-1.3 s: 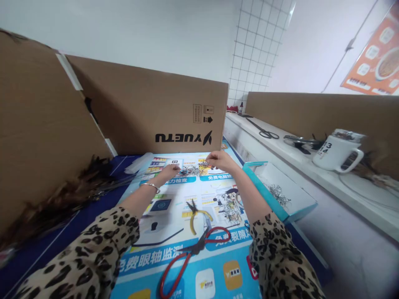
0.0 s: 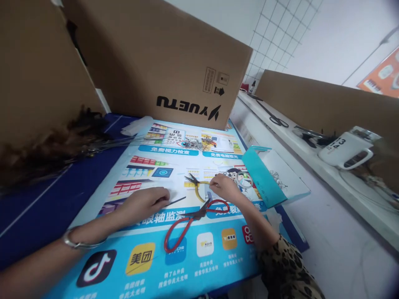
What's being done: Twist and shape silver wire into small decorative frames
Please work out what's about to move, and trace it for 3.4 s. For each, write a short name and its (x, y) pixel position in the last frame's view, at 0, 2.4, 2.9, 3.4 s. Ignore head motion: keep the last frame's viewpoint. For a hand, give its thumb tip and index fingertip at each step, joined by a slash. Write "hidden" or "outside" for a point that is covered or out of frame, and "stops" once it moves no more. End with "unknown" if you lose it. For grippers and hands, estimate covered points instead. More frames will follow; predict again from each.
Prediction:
left hand: (168, 201)/(168, 203) (168, 199)/(168, 201) (178, 216)/(171, 224) (172, 215)/(172, 221)
right hand: (213, 186)/(212, 187) (206, 183)/(204, 185) (182, 211)/(180, 212) (185, 212)/(186, 210)

